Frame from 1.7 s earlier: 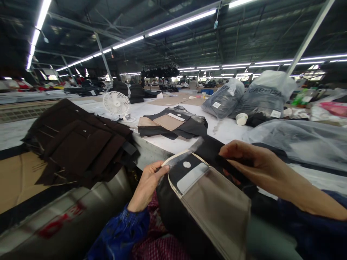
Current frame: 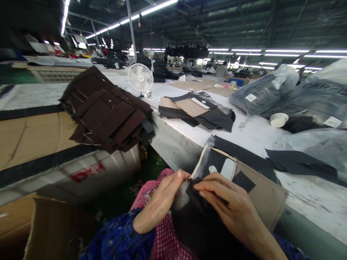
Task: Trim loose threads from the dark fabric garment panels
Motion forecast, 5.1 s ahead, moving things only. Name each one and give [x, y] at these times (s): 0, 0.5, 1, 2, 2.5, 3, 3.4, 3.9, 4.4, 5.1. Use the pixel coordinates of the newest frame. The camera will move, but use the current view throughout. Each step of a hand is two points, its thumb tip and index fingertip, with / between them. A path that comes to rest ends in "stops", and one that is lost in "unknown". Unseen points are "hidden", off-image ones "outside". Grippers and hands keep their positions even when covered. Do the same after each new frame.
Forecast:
dark garment panel with beige pocket: [228, 189] [229, 188] [229, 188] [236, 186] [220, 185] [221, 178] [234, 183] [241, 201] [239, 200] [237, 199]
black fabric strip: [230, 188] [232, 187] [232, 188] [239, 187] [218, 191] [217, 186] [228, 198] hidden hidden hidden
black fabric strip: [296, 161] [296, 161] [296, 161] [296, 161] [296, 161] [300, 155] [308, 143] [258, 187] [250, 192] [251, 193]
left hand: [181, 170]/[193, 182] [183, 171]/[194, 182] [183, 171]/[195, 184] [194, 184]/[193, 192] [186, 171]/[187, 171] [216, 138]/[208, 137] [227, 145]/[218, 151] [236, 161]/[238, 154] [218, 158]/[226, 159] [219, 159]/[226, 158]
right hand: [201, 190]/[194, 189] [202, 189]/[194, 189] [202, 189]/[194, 189] [190, 183]/[186, 174] [298, 151]/[287, 151] [289, 149]/[298, 154] [305, 132]/[286, 127] [245, 156]/[234, 156] [249, 181]/[238, 180] [241, 182]/[229, 176]

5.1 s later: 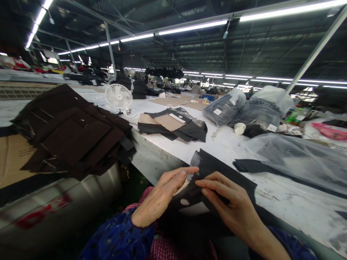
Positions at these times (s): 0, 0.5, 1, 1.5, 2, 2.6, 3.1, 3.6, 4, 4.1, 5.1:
dark garment panel with beige pocket: [202, 204] [203, 205] [198, 206] [205, 212] [203, 210] [202, 209] [201, 208] [202, 207] [202, 207] [203, 208] [201, 149]
black fabric strip: [216, 196] [217, 198] [213, 196] [227, 208] [221, 206] [220, 204] [220, 205] [219, 204] [221, 202] [222, 202] [187, 132]
left hand: [185, 170]/[194, 168] [188, 171]/[196, 169] [190, 177]/[193, 168] [198, 183]/[191, 159] [198, 188]/[194, 164] [195, 183]/[200, 171] [191, 185]/[196, 168] [194, 182]/[196, 167] [193, 177]/[187, 156] [198, 184]/[196, 160] [171, 139]/[171, 131]
right hand: [205, 188]/[195, 185] [204, 187]/[194, 185] [210, 184]/[201, 180] [200, 179]/[200, 183] [200, 179]/[199, 185] [200, 186]/[202, 181] [196, 184]/[201, 191] [196, 175]/[201, 183] [195, 174]/[203, 172] [198, 170]/[203, 169] [197, 197]/[199, 162]

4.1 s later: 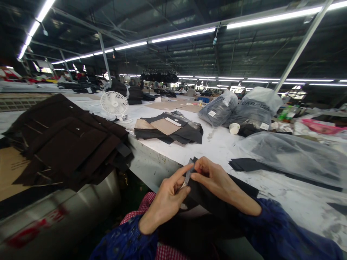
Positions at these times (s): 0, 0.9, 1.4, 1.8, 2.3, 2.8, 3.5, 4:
dark garment panel with beige pocket: [200, 209] [196, 151] [194, 145] [204, 149] [205, 153] [204, 151] [205, 158] [202, 157]
black fabric strip: hidden [216, 161] [216, 158] [230, 159] [229, 161] [227, 161] [229, 162] [231, 159]
black fabric strip: [217, 202] [180, 136] [176, 138] [186, 140] [188, 143] [187, 142] [186, 155] [186, 155]
left hand: [193, 186]/[191, 163] [166, 143]/[167, 136] [171, 153]/[162, 145] [212, 172]/[215, 172] [209, 176]/[211, 164] [208, 177]/[212, 172] [225, 174]/[234, 171] [239, 180]/[242, 186]
right hand: [194, 172]/[198, 171] [195, 199]/[195, 164] [221, 182]/[209, 179] [242, 181]/[233, 180] [249, 193]/[238, 178] [252, 192]/[241, 183] [253, 189]/[248, 185] [275, 189]/[267, 188]

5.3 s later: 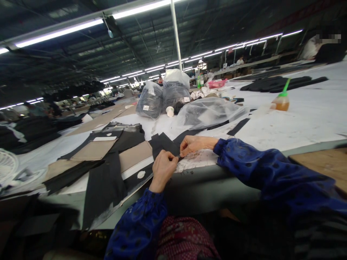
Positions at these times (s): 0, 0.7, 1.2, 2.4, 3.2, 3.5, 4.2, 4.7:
black fabric strip: [160, 146] [158, 144] [157, 145] [155, 146] [153, 146] [154, 146] [154, 144] [155, 149]
left hand: [175, 157]/[175, 162] [175, 155]/[176, 158] [166, 159]/[168, 156] [167, 160]/[168, 164] [163, 165]/[163, 164] [161, 164]/[163, 168] stops
right hand: [181, 156]/[184, 157] [182, 151]/[179, 148] [180, 153]/[179, 153] [171, 161]/[170, 159] [169, 162]/[171, 158] [169, 162]/[172, 158] [165, 163]/[167, 155] [164, 142]/[170, 142]

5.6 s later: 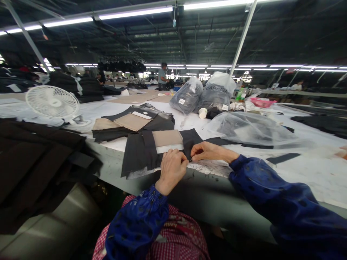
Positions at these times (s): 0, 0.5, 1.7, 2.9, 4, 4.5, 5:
dark garment panel with beige pocket: [165, 147] [166, 148] [183, 142] [181, 141] [182, 142] [180, 142] [179, 143]
black fabric strip: [189, 139] [189, 140] [203, 137] [201, 135] stops
black fabric strip: [149, 148] [149, 149] [166, 141] [166, 140] [165, 138] [164, 136] [163, 136]
left hand: [185, 160]/[185, 163] [183, 160]/[184, 164] [191, 156]/[192, 157] [193, 155]/[194, 157] [185, 155]/[184, 159] [177, 154]/[179, 151] [174, 156]/[175, 158]
right hand: [192, 161]/[193, 159] [189, 162]/[193, 159] [199, 157]/[206, 157] [198, 152]/[201, 153] [188, 157]/[196, 157] [189, 158]/[189, 158] [180, 158]/[192, 159]

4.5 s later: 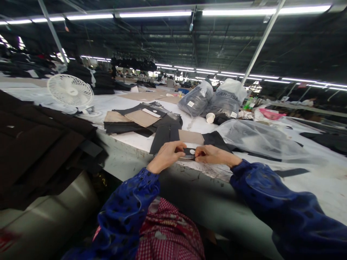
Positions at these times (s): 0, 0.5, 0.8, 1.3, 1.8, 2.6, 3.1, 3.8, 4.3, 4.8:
left hand: [186, 154]/[188, 152] [182, 155]/[183, 158] [182, 156]/[182, 159] [184, 156]/[185, 158] [188, 154]/[188, 157] [182, 154]/[181, 156] [180, 154]/[180, 156] [177, 152]/[182, 150] [182, 156]/[179, 157] [179, 154]/[178, 157]
right hand: [197, 160]/[197, 160] [189, 159]/[199, 161] [188, 158]/[199, 158] [200, 137]/[205, 141] [191, 157]/[195, 157] [189, 156]/[195, 157] [186, 155]/[193, 153] [186, 158]/[188, 158] stops

